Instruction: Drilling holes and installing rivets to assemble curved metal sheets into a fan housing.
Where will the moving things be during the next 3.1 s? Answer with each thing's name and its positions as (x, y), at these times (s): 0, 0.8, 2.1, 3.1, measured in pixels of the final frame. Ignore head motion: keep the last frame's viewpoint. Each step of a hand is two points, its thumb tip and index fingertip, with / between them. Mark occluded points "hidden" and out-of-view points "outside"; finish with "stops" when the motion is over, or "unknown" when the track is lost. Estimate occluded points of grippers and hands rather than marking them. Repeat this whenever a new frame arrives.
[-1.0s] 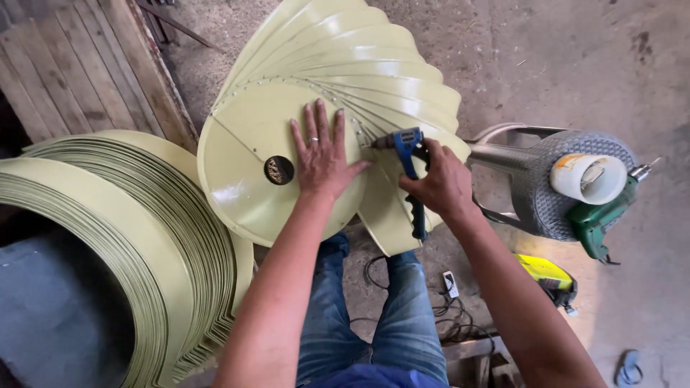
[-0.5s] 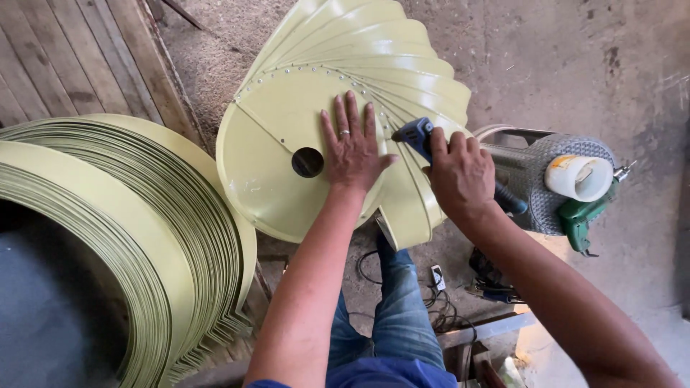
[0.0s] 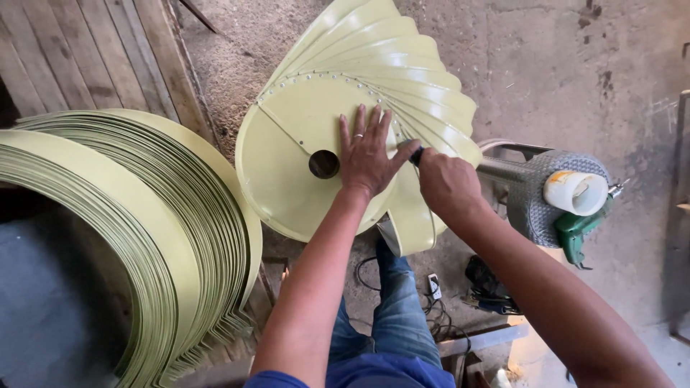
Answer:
blue hand rivet gun: (423, 160) (421, 181) (425, 196) (525, 261)
right hand: (431, 168)/(435, 169) (424, 209)/(435, 197) (417, 221)/(426, 213) (516, 274)/(510, 272)

